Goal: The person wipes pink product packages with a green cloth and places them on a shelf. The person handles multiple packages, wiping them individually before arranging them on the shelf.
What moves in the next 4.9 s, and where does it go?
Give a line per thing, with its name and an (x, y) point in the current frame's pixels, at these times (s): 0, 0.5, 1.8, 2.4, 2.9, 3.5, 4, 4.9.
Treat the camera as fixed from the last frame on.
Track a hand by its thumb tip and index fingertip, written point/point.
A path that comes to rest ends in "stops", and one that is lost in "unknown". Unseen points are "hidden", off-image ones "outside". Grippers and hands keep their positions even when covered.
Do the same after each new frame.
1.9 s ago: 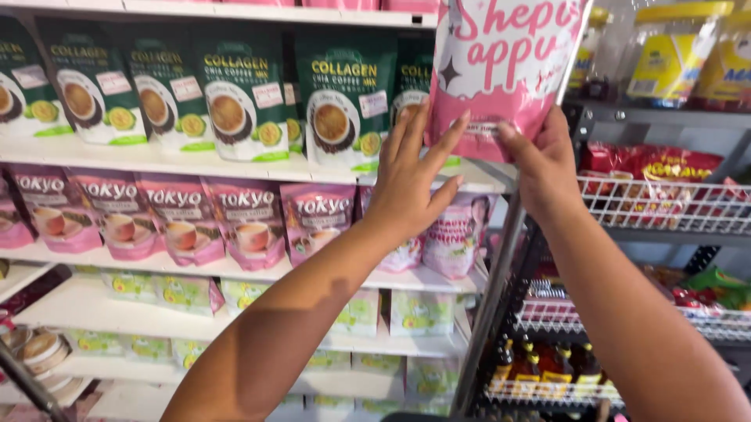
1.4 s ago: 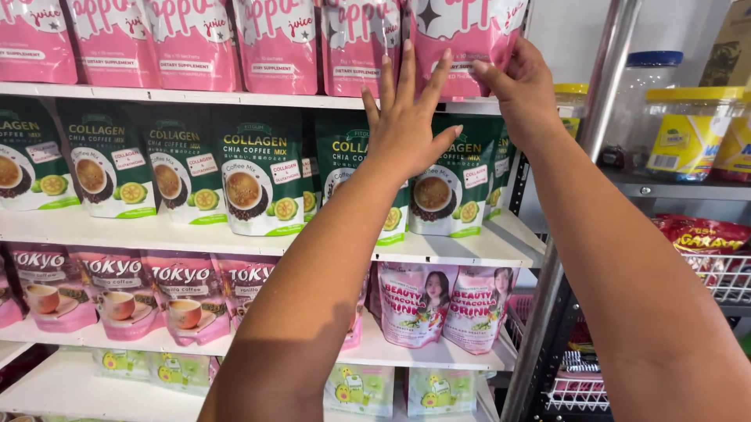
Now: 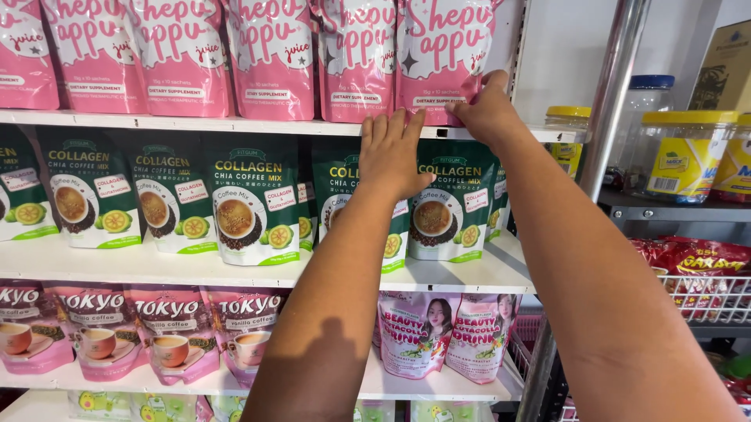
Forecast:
left hand: (431, 180)/(420, 106) (432, 191)/(425, 103) outside outside outside outside outside outside
right hand: (449, 104)/(486, 80) (450, 140)/(508, 79) outside outside outside outside outside outside

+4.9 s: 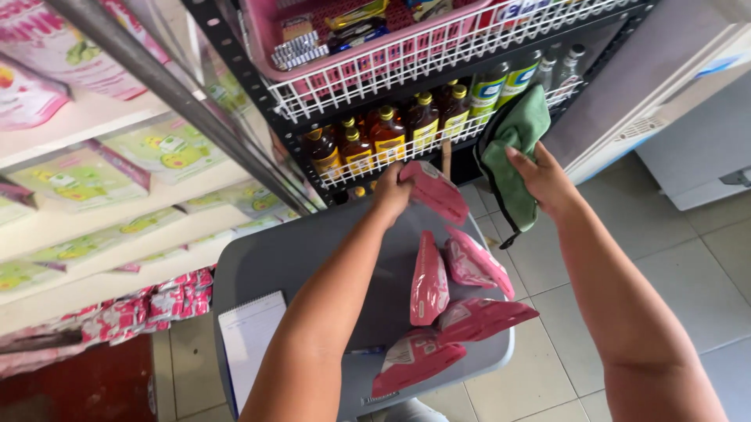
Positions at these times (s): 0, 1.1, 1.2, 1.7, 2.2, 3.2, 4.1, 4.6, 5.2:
pink Shepu Appu juice pouch: (435, 191) (207, 226) (209, 233) (207, 292) (178, 288) (239, 260) (256, 282) (266, 305) (276, 305)
green cloth with black trim: (516, 158) (240, 221) (231, 228) (252, 248) (297, 271) (302, 262) (236, 260) (245, 240) (218, 245)
left hand: (415, 178)/(412, 173) (230, 212)/(239, 210) (231, 218)/(242, 218) (225, 249)/(222, 263) (149, 235)/(166, 240) (199, 237)/(236, 223) (273, 262)/(270, 235) (287, 276)/(292, 261) (295, 277)/(295, 264)
right hand: (507, 150)/(506, 139) (266, 208)/(273, 192) (259, 221)/(265, 199) (277, 220)/(285, 211) (332, 226)/(322, 225) (331, 279)/(330, 250) (269, 247)/(278, 223) (277, 246)/(286, 224) (262, 240)/(270, 216)

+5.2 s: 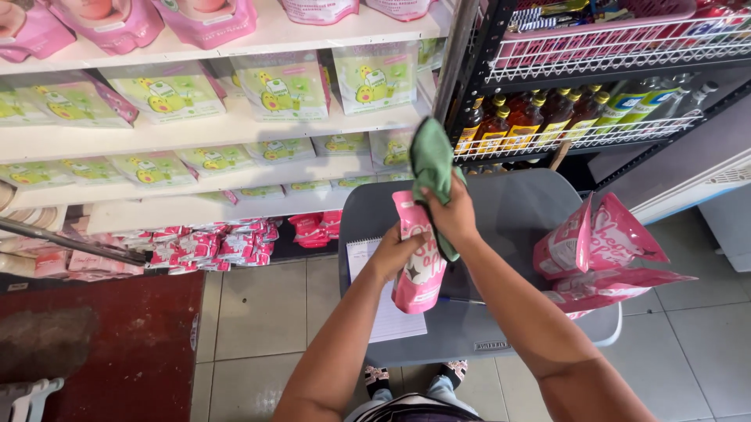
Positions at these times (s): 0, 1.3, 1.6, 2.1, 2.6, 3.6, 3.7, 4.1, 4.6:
pink Shepu Appu juice pouch: (419, 254) (412, 229) (423, 218) (417, 213) (419, 211) (390, 181) (392, 178) (383, 187) (374, 184)
green cloth with black trim: (434, 176) (473, 182) (486, 199) (460, 232) (453, 259) (449, 235) (441, 240) (445, 246) (472, 239)
left hand: (427, 236)/(425, 226) (401, 213)/(398, 198) (400, 199)/(401, 188) (398, 182)/(389, 181) (401, 186)/(394, 172) (350, 169)/(359, 168) (368, 173)/(361, 169) (397, 196)/(371, 182) (396, 209)/(366, 182)
right hand: (424, 192)/(433, 172) (452, 179)/(453, 171) (492, 169)/(472, 165) (468, 204)/(444, 198) (433, 193)/(418, 197) (449, 218)/(443, 211) (451, 217)/(442, 211) (449, 221)/(443, 216) (457, 242)/(479, 213)

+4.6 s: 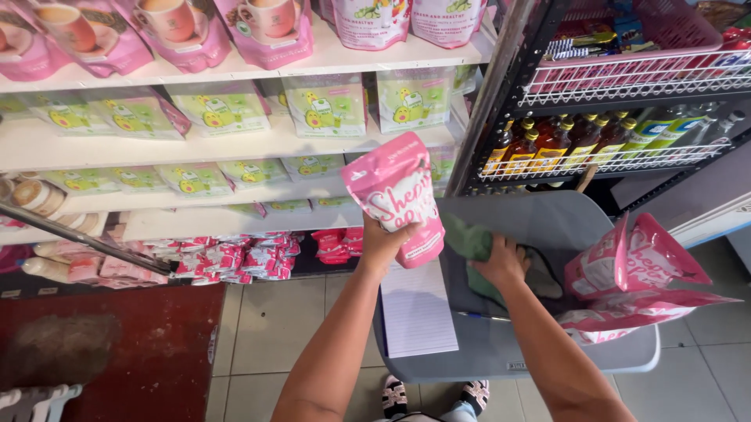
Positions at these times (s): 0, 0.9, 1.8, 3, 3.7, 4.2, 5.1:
pink Shepu Appu juice pouch: (399, 199) (503, 48) hidden hidden hidden hidden hidden
green cloth with black trim: (487, 258) (479, 330) stops
left hand: (418, 223)/(391, 197) (511, 108)/(440, 26) unknown
right hand: (472, 261)/(494, 234) (427, 200)/(541, 97) outside unknown

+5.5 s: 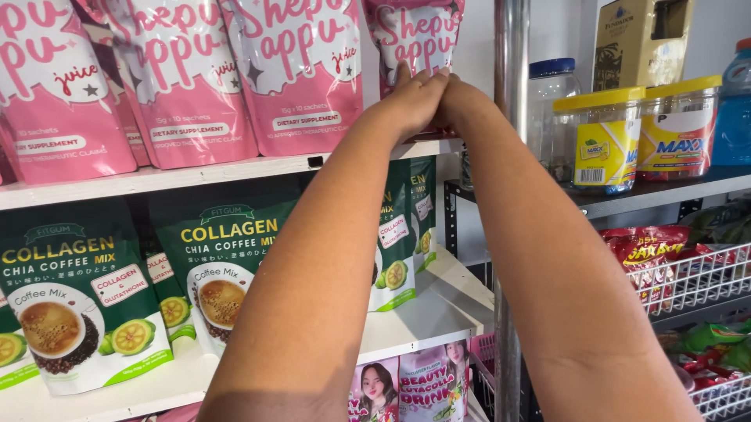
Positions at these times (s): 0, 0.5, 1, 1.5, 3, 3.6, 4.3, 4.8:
pink Shepu Appu juice pouch: (415, 49) (403, 51) (392, 57) (397, 75) hidden hidden hidden hidden
left hand: (445, 70)/(429, 68) (427, 70)/(414, 75) (422, 70)/(409, 83) (435, 163)/(425, 127) outside outside outside outside
right hand: (434, 113)/(441, 118) (509, 222)/(511, 217) (432, 122)/(438, 116) (413, 126)/(418, 116) outside outside outside outside

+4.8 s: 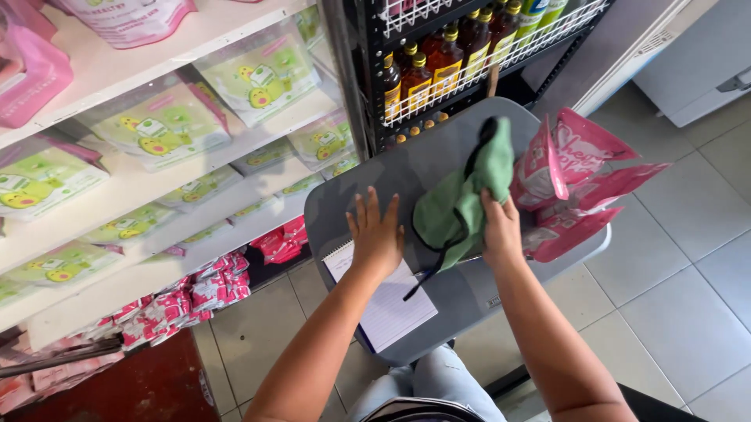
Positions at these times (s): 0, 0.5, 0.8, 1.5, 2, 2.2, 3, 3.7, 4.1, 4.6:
pink Shepu Appu juice pouch: (537, 173) (534, 185) (532, 192) (423, 176) (376, 226) (334, 212) (337, 231) (325, 197) (374, 220) (359, 204)
green cloth with black trim: (467, 197) (675, 137) (748, 100) (509, 124) (388, 192) (365, 215) (402, 233) (406, 220) (421, 176) (421, 171)
left hand: (400, 229)/(394, 196) (496, 197)/(481, 180) (529, 184)/(487, 164) (404, 189)/(409, 173) (374, 228)/(371, 211) (352, 237)/(349, 215) (304, 226)/(318, 205) (355, 217)/(328, 198) (383, 244)/(362, 208) (368, 218)/(355, 200)
right hand: (485, 193)/(482, 185) (683, 143)/(652, 106) (747, 93)/(711, 54) (472, 133)/(456, 126) (375, 162)/(364, 174) (357, 210)/(348, 206) (412, 177)/(386, 184) (400, 197)/(392, 190) (404, 186)/(401, 163) (406, 154)/(403, 142)

